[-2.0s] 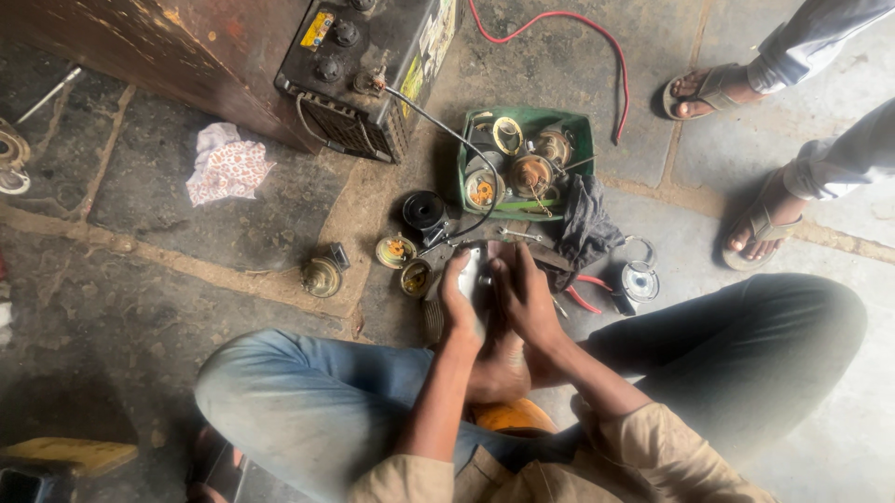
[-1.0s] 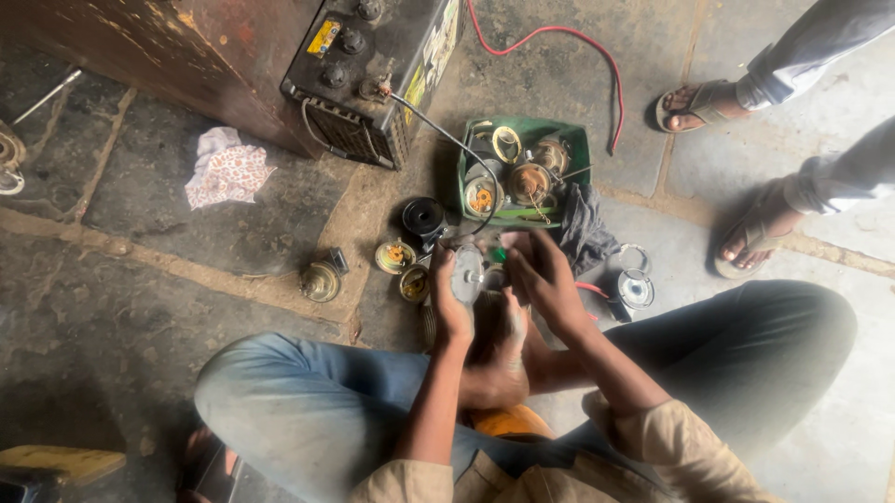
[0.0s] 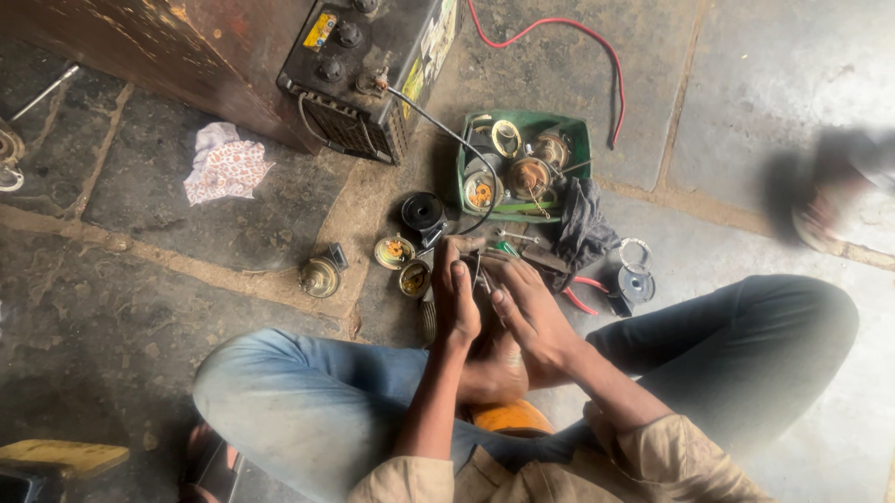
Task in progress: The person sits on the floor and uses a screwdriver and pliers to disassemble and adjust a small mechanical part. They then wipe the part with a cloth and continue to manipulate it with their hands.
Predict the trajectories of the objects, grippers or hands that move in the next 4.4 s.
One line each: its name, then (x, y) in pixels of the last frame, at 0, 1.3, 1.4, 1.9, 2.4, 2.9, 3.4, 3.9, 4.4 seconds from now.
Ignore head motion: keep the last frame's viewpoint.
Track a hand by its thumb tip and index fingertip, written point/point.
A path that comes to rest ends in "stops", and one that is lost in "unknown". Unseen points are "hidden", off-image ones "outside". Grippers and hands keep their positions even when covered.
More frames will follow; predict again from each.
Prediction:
round silver metal disc: (475, 275) (481, 276) (484, 277) (494, 276) (492, 278) (490, 280) (495, 284) (494, 286) (493, 295)
left hand: (453, 266)/(477, 245) (467, 249)/(495, 247) (471, 252)/(497, 250) (482, 264)/(504, 253) (476, 269)/(499, 255) (475, 271)/(497, 257) (481, 275)/(505, 263) (474, 275)/(505, 268) (477, 271)/(517, 271)
right hand: (491, 296)/(481, 258) (515, 283)/(513, 270) (513, 295)/(503, 277) (507, 295)/(499, 288) (490, 305)/(492, 282) (488, 306)/(497, 288) (491, 311)/(505, 309) stops

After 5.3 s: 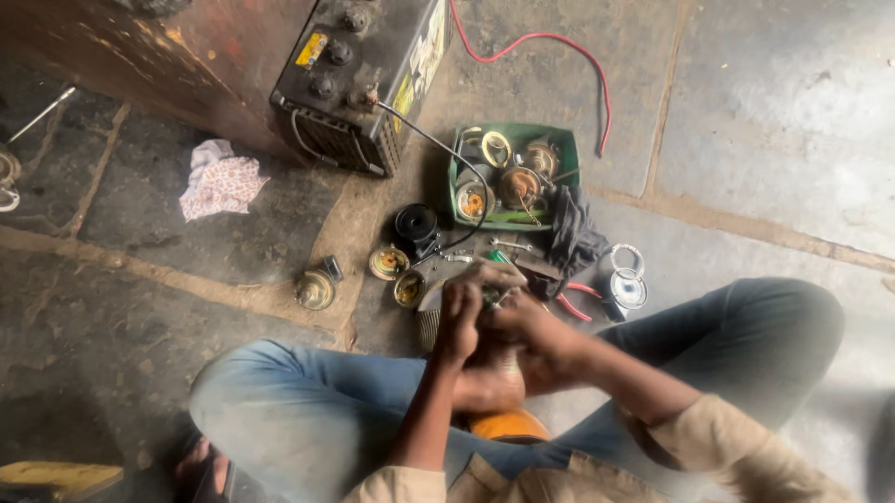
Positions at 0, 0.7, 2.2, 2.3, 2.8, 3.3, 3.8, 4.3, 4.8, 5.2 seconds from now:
round silver metal disc: (494, 299) hidden (482, 291) (486, 291) (488, 302) (519, 386) (442, 295) stops
dark grey cloth: (575, 233) (575, 233) (575, 233) (575, 233) (575, 233) (575, 233) (575, 233) (575, 229) (574, 316) (487, 311)
reddish sandpaper piece: hidden hidden hidden hidden hidden (561, 260) (543, 278) (499, 254) stops
left hand: (474, 282)/(518, 274) (510, 279)/(535, 282) (457, 284)/(505, 261) (461, 290)/(508, 262) (451, 305)/(518, 283) (474, 328)/(502, 311) (417, 279)/(436, 259) (400, 271)/(438, 245) (415, 270)/(450, 245) (416, 277)/(450, 259)
right hand: (492, 321)/(502, 330) (496, 310)/(496, 310) (495, 315)/(512, 304) (497, 318)/(516, 306) (489, 335)/(499, 318) (558, 274)/(572, 255) (529, 254)/(526, 244) (612, 182)/(616, 190) (585, 305)/(580, 296) (478, 356)/(476, 340)

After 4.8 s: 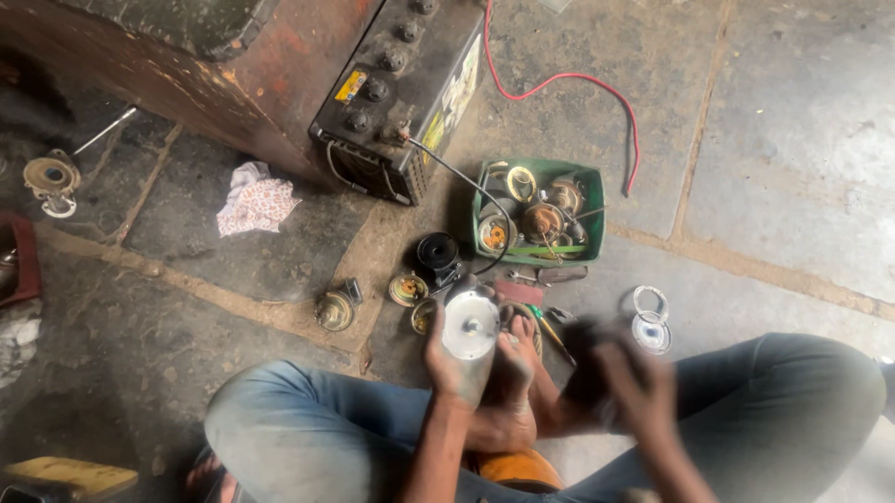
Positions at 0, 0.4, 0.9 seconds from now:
dark grey cloth: (594, 363) (505, 353) (496, 323)
left hand: (435, 304)/(472, 281) (436, 310)/(470, 293) (475, 322)/(491, 298)
right hand: (606, 352)/(602, 341) (494, 397)/(492, 381) (500, 360)/(508, 331)

